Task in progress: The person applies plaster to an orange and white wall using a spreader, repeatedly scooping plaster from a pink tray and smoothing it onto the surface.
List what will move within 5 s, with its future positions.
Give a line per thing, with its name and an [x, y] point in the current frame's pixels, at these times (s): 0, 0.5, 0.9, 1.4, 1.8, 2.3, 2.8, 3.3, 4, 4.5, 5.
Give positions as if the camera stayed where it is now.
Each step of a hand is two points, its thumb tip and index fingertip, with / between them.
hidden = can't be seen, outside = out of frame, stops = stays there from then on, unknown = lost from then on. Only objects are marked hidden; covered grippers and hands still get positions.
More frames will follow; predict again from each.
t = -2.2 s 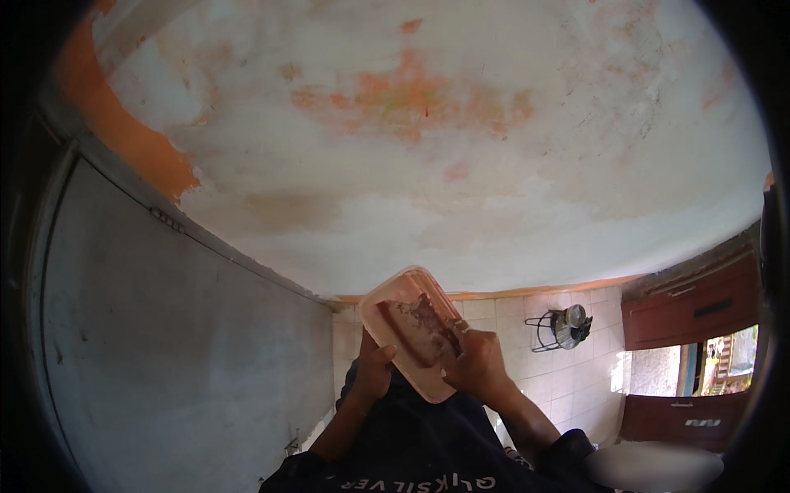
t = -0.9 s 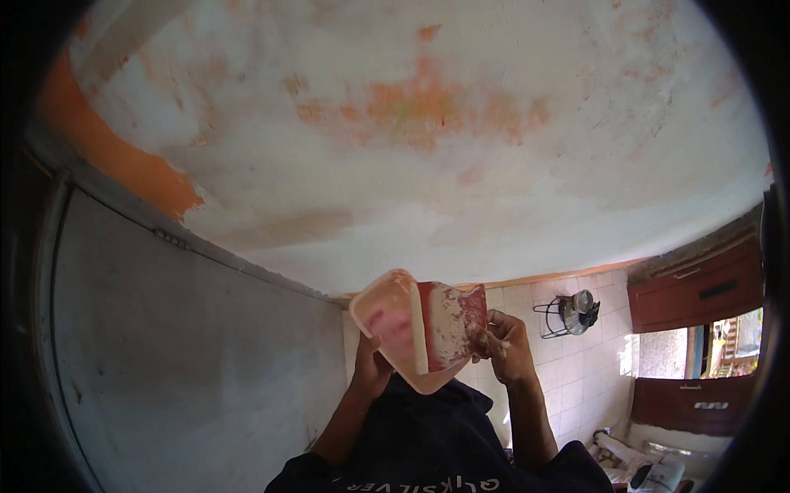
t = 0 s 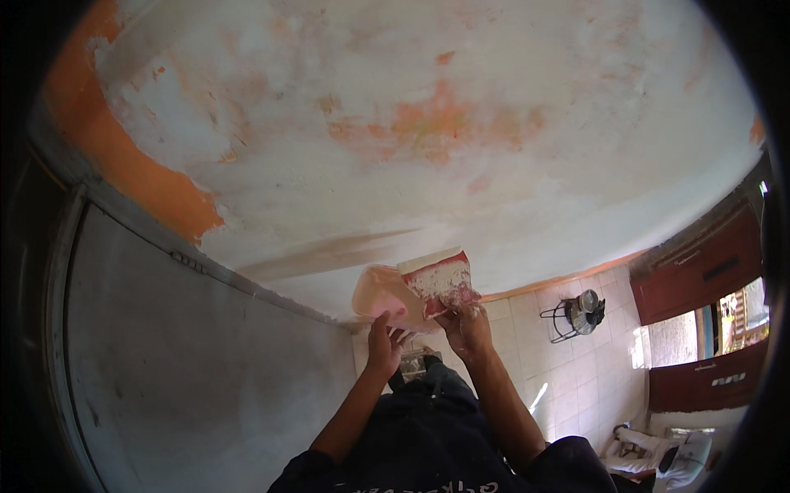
pink plastic tray: [395, 298] [408, 291] [392, 297] [380, 299] [383, 302] [377, 304] [375, 305] stops
red plaster spreader: [438, 283] [434, 176] [424, 234] [437, 198] [408, 204] [441, 218] [408, 161] [406, 266] [415, 161] [446, 204] [466, 167]
left hand: [386, 314]/[395, 312] [397, 305]/[401, 302] [379, 311]/[384, 307] [369, 314]/[376, 308] [372, 317]/[377, 313] [364, 318]/[371, 312] [361, 320]/[369, 315] stops
right hand: [450, 299]/[446, 290] [460, 182]/[447, 181] [437, 234]/[428, 232] [477, 194]/[445, 205] [420, 197]/[413, 195] [472, 211]/[442, 221] [425, 162]/[413, 161] [413, 261]/[405, 264] [464, 167]/[434, 172] [463, 195]/[455, 196] [499, 173]/[469, 179]

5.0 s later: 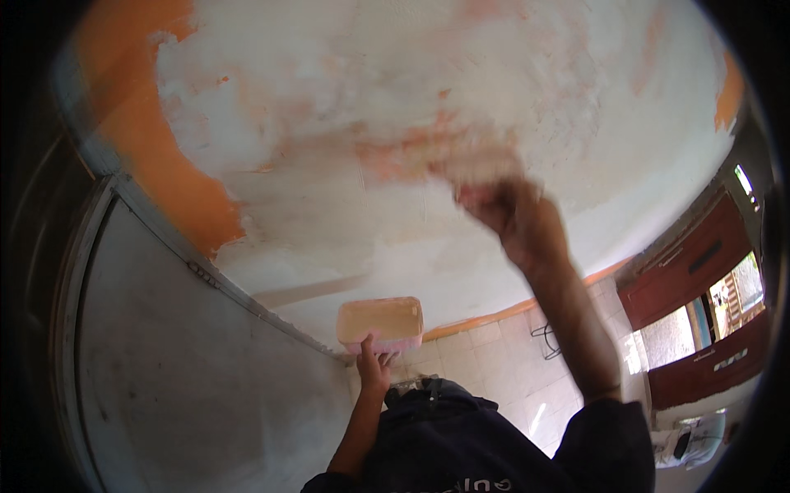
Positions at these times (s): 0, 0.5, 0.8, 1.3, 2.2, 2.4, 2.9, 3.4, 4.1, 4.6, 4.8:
pink plastic tray: [380, 324] [381, 329] [380, 326] [381, 333] [373, 350] [374, 350] [376, 344] [377, 339] [369, 326] [362, 327] [361, 328]
red plaster spreader: [476, 170] [430, 214] [441, 160] [433, 273] [403, 241] [399, 224] [402, 136] [526, 11] [244, 7] outside hidden
left hand: [369, 336]/[375, 334] [369, 340]/[375, 338] [368, 338]/[374, 336] [360, 343]/[367, 338] [350, 359]/[360, 356] [351, 358]/[361, 356] [353, 353]/[365, 353] [351, 347]/[365, 348] [342, 342]/[355, 339] [333, 344]/[346, 340] [334, 344]/[349, 340]
right hand: [503, 173]/[479, 180] [441, 208]/[434, 211] [464, 166]/[444, 170] [460, 301]/[449, 293] [415, 244]/[405, 243] [417, 223]/[399, 219] [435, 144]/[412, 143] [571, 40]/[553, 36] [275, 37]/[247, 15] outside unknown

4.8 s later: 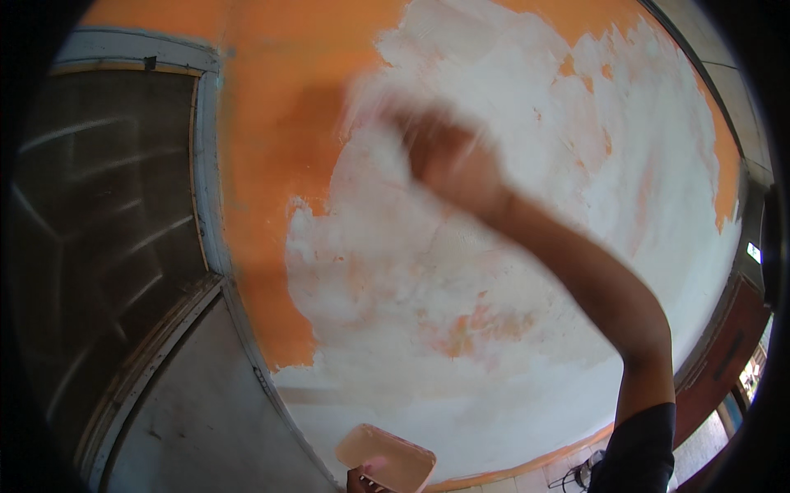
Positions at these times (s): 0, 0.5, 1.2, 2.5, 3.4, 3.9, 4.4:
pink plastic tray: [386, 457] [380, 458] [381, 461] [381, 450] [394, 469] [401, 473] [403, 457]
red plaster spreader: [385, 111] [340, 230] [327, 255] [395, 421] [398, 473] [411, 461] [424, 428]
left hand: [360, 464]/[372, 465] [355, 464]/[365, 465] [353, 469]/[366, 462] [352, 462]/[362, 442] [377, 476]/[371, 458] [369, 473]/[375, 462] [372, 456]/[385, 445]
right hand: [419, 139]/[403, 118] [375, 254]/[362, 235] [351, 263]/[343, 259] [424, 417]/[426, 413] [427, 470]/[423, 467] [433, 451]/[432, 454] [451, 413]/[447, 420]

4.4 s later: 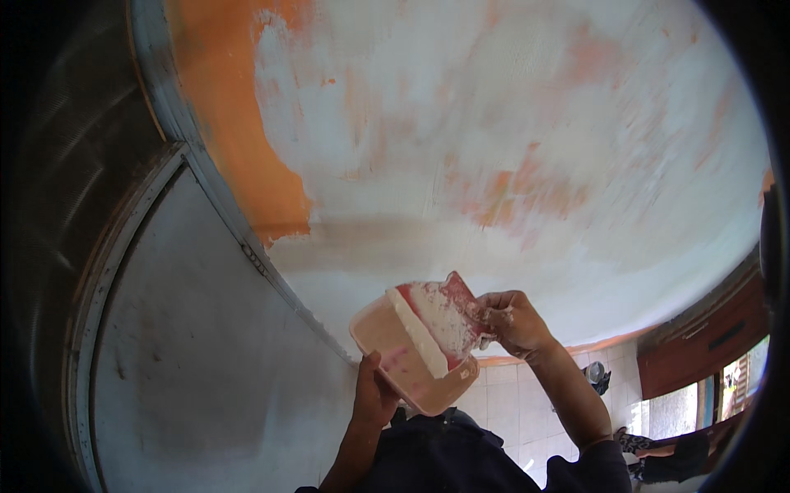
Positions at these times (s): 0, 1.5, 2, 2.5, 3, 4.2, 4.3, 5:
pink plastic tray: [410, 352] [412, 275] [356, 261] [367, 259] [334, 283] [329, 290] [326, 290] [325, 295]
red plaster spreader: [438, 322] hidden outside hidden hidden hidden hidden hidden
left hand: [373, 352]/[390, 334] [336, 270]/[393, 248] [296, 265]/[332, 233] [306, 266]/[335, 233] [286, 292]/[318, 259] [279, 302]/[309, 271] stops

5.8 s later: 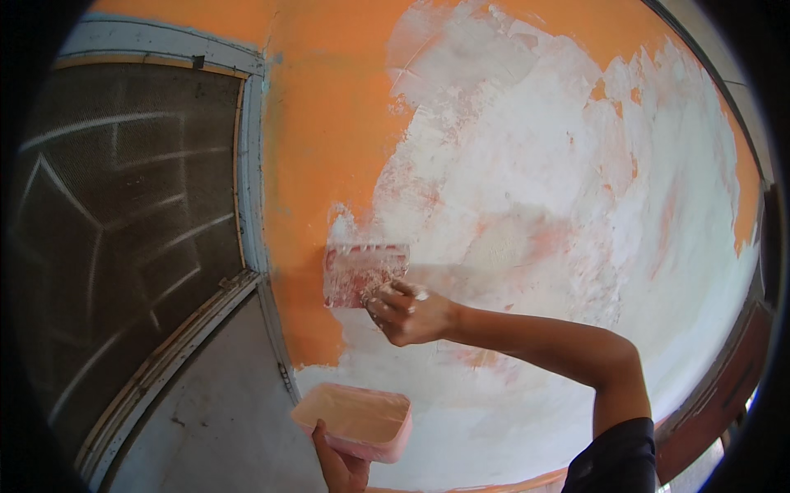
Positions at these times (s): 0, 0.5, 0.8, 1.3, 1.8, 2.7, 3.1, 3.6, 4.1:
pink plastic tray: [353, 420] [369, 424] [377, 419] [386, 428] [391, 432] [412, 425] [433, 407] [385, 414] [380, 412]
red plaster spreader: [365, 275] [367, 315] [400, 377] [409, 404] [395, 434] [444, 379] [565, 95] [394, 179] [372, 239]
left hand: [322, 423]/[341, 408] [334, 427]/[353, 409] [345, 429]/[356, 410] [361, 445]/[364, 421] [372, 443]/[368, 427] [373, 424]/[392, 414] [393, 408]/[411, 394] [349, 418]/[365, 400] [345, 416]/[362, 400]
right hand: [391, 312]/[376, 298] [400, 344]/[394, 336] [429, 361]/[425, 363] [439, 404]/[432, 398] [427, 428]/[418, 428] [483, 368]/[470, 372] [600, 97]/[586, 91] [424, 225]/[421, 217] [387, 277]/[379, 260]

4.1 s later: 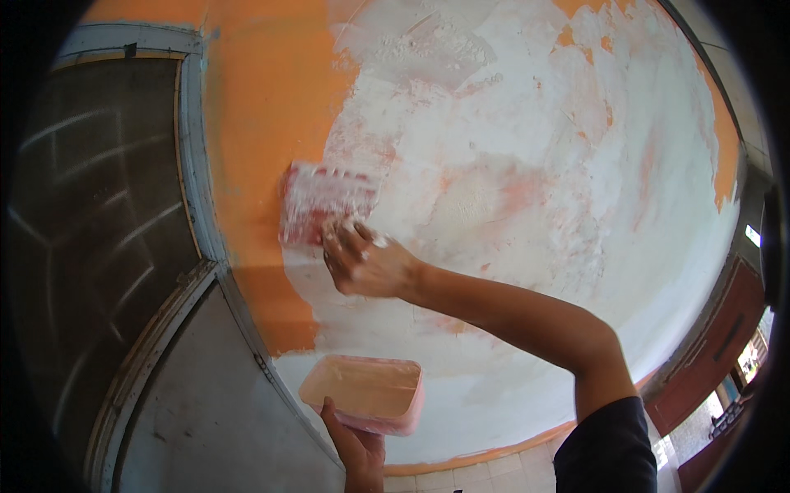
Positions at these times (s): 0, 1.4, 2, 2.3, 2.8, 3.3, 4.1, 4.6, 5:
pink plastic tray: [363, 393] [347, 403] [349, 400] [350, 402] [352, 405] [348, 407] [333, 407] [336, 415] [332, 420]
red plaster spreader: [327, 207] [413, 66] [365, 159] [424, 21] [424, 21] [390, 50] outside outside [343, 182]
left hand: [326, 402]/[342, 383] [315, 414]/[327, 389] [314, 410]/[327, 390] [315, 412]/[327, 391] [317, 416]/[327, 394] [316, 418]/[329, 393] [304, 416]/[319, 401] [307, 423]/[321, 410] [300, 426]/[314, 411]
right hand: [348, 247]/[337, 229] [423, 111]/[409, 93] [381, 207]/[369, 190] [452, 76]/[440, 60] [469, 56]/[451, 42] [437, 91]/[428, 77] outside [473, 24]/[471, 20] [378, 225]/[363, 211]

